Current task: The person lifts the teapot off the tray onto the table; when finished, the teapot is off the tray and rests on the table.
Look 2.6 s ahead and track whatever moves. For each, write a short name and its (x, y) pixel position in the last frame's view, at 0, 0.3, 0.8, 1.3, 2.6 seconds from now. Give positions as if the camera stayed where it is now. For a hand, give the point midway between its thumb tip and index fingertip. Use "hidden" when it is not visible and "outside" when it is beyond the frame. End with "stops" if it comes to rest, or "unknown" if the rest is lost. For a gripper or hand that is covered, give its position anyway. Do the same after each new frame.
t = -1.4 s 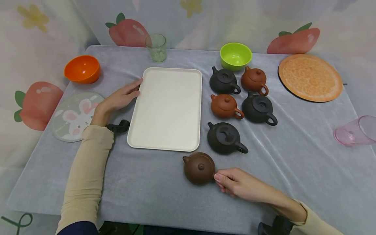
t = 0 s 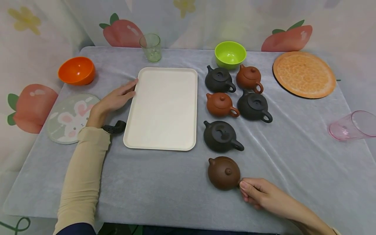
dark brown clay teapot: (224, 173) (232, 174) (244, 174) (255, 171) (260, 140)
right hand: (246, 195) (253, 197) (266, 200) (275, 197) (277, 162)

